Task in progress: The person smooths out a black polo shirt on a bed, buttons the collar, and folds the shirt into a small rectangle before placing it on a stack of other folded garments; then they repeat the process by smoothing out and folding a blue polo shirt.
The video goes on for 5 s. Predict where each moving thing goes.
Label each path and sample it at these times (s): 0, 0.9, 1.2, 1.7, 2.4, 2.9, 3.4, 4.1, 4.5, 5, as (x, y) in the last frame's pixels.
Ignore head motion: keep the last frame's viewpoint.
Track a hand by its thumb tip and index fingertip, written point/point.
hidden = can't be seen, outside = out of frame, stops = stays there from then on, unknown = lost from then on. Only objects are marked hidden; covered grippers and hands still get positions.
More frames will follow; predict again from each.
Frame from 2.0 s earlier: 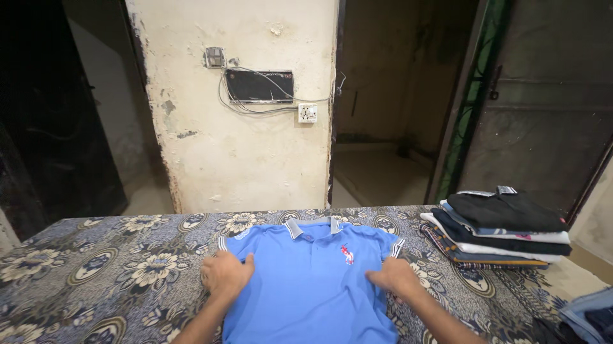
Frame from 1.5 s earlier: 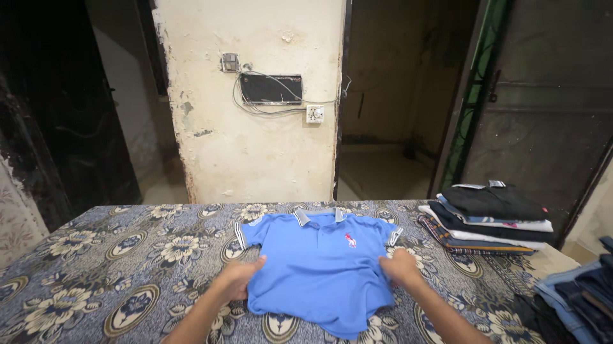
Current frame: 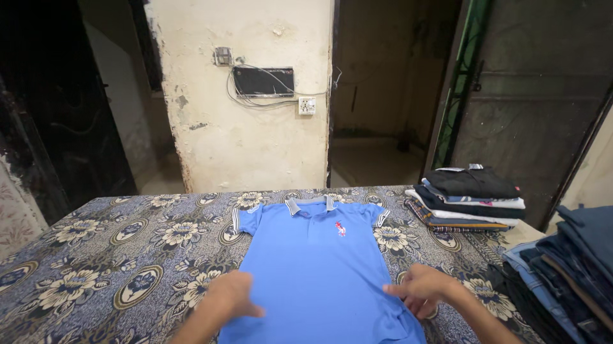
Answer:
blue polo shirt: (316, 272) (309, 238) (310, 235) (313, 235) (312, 236) stops
left hand: (261, 316)/(243, 297) (351, 252)/(348, 237) (352, 255)/(345, 235) (354, 254)/(336, 230) (309, 212)/(309, 208) (310, 220)/(308, 218) (308, 213)/(304, 211) (308, 213)/(296, 213) (308, 213)/(300, 211) (308, 210)/(308, 208)
right hand: (386, 286)/(403, 300) (375, 216)/(387, 216) (391, 206)/(391, 198) (367, 212)/(373, 198) (315, 213)/(319, 219) (317, 215)/(322, 219) (316, 211)/(321, 208) (314, 215)/(322, 205) (315, 217)/(318, 218) (323, 212)/(325, 213)

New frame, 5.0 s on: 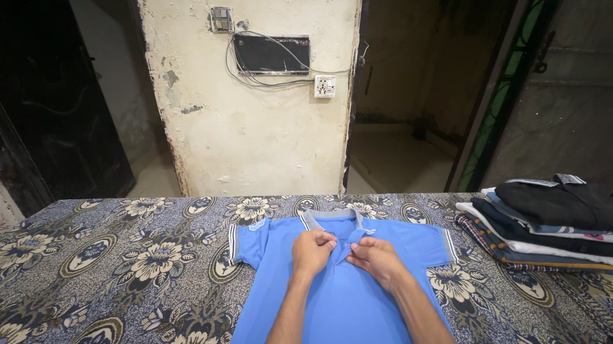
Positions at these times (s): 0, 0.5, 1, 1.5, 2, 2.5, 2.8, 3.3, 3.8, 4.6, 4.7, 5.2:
blue polo shirt: (340, 287) (338, 283) (337, 282) (337, 283) (337, 282) (337, 281) (337, 282) (332, 289) (341, 316) (371, 330) (357, 326) (341, 319)
left hand: (334, 242)/(334, 238) (336, 244)/(334, 239) (334, 245)/(333, 240) (333, 243)/(332, 240) (334, 244)/(331, 242) (332, 244)/(327, 242) (336, 248)/(323, 232) (282, 265)/(263, 256) (261, 277)/(256, 270) (236, 231)/(239, 203) (246, 241)/(246, 222) (242, 294)/(223, 284)
right hand: (354, 245)/(356, 245) (339, 244)/(353, 233) (345, 246)/(348, 231) (339, 249)/(352, 232) (336, 248)/(354, 234) (342, 246)/(358, 232) (341, 249)/(349, 241) (384, 264)/(399, 257) (431, 283)/(442, 258) (506, 229)/(494, 203) (457, 240)/(451, 220) (426, 307)/(439, 287)

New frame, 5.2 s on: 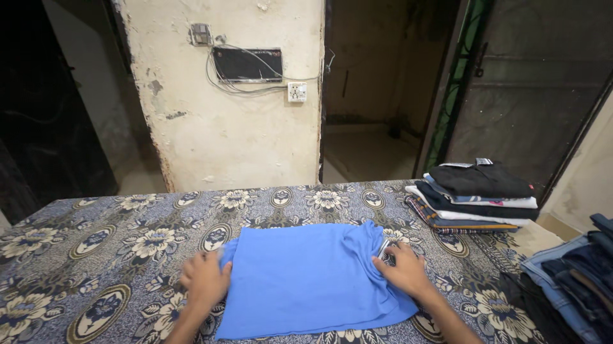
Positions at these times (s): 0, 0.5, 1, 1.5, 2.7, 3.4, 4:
blue polo shirt: (311, 279) (310, 283) (312, 283) (312, 283) (308, 259) (312, 256) (310, 261)
left hand: (231, 266)/(214, 260) (217, 253)/(207, 260) (201, 257)/(193, 254) (206, 255)/(199, 248) (242, 214)/(240, 218) (312, 297)/(317, 271) (249, 281)/(252, 277)
right hand: (377, 265)/(387, 250) (365, 251)/(370, 254) (400, 248)/(404, 249) (415, 250)/(423, 237) (366, 221)/(375, 210) (389, 251)/(399, 247) (376, 254)/(385, 259)

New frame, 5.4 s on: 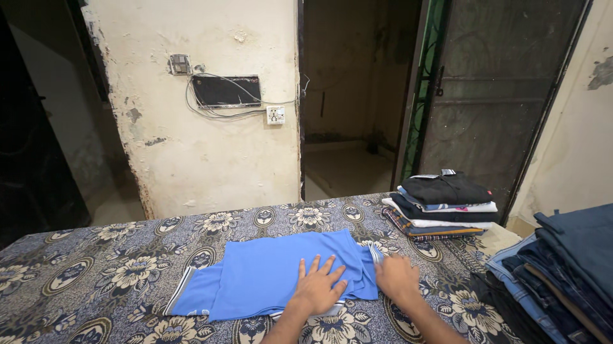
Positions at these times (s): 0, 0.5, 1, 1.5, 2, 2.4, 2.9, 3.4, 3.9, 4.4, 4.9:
blue polo shirt: (285, 273) (274, 275) (282, 276) (293, 275) (295, 273) (299, 278) (297, 273) (297, 271) (302, 272) (302, 272) (306, 288)
left hand: (345, 283)/(343, 267) (318, 260)/(319, 257) (209, 293)/(177, 292) (255, 269)/(245, 266) (237, 283)/(221, 279) (280, 255)/(277, 248) (287, 275)/(283, 258) (281, 254)/(257, 243) (283, 262)/(277, 258) (276, 253)/(280, 238) (262, 322)/(283, 293)
right hand: (374, 271)/(387, 268) (343, 254)/(347, 264) (288, 275)/(298, 250) (257, 304)/(263, 276) (352, 262)/(362, 258) (304, 258)/(307, 248) (305, 268)/(312, 251) (319, 246)/(330, 236) (317, 247)/(318, 248) (328, 241)/(328, 243) (353, 303)/(330, 278)

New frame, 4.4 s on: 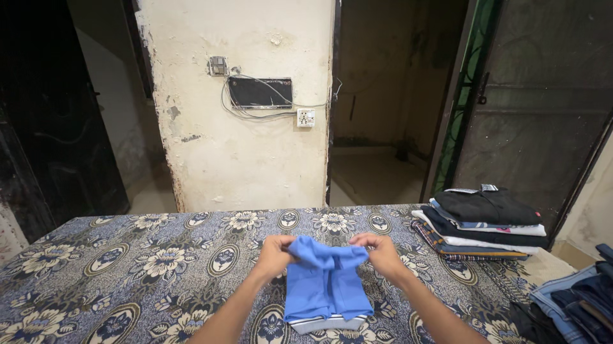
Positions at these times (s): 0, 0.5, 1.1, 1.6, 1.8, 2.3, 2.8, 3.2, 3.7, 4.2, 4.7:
blue polo shirt: (327, 282) (333, 303) (335, 290) (337, 290) (338, 288) (344, 293) (436, 212) (494, 160) (482, 194) (511, 205) (511, 205)
left hand: (301, 259)/(306, 243) (283, 330)/(306, 302) (294, 272)/(295, 279) (315, 277)/(301, 266) (315, 276)/(304, 271) (324, 268)/(315, 259) (395, 203)/(383, 204) (457, 164)/(447, 160) (472, 200)/(461, 188) (393, 220)/(385, 196) (291, 281)/(280, 254)
right hand: (354, 251)/(355, 253) (379, 321)/(356, 291) (372, 278)/(373, 277) (353, 279)/(370, 267) (355, 278)/(374, 276) (357, 288)/(358, 256) (463, 203)/(480, 194) (528, 148)/(532, 151) (490, 198)/(497, 189) (392, 222)/(399, 198) (296, 280)/(310, 251)

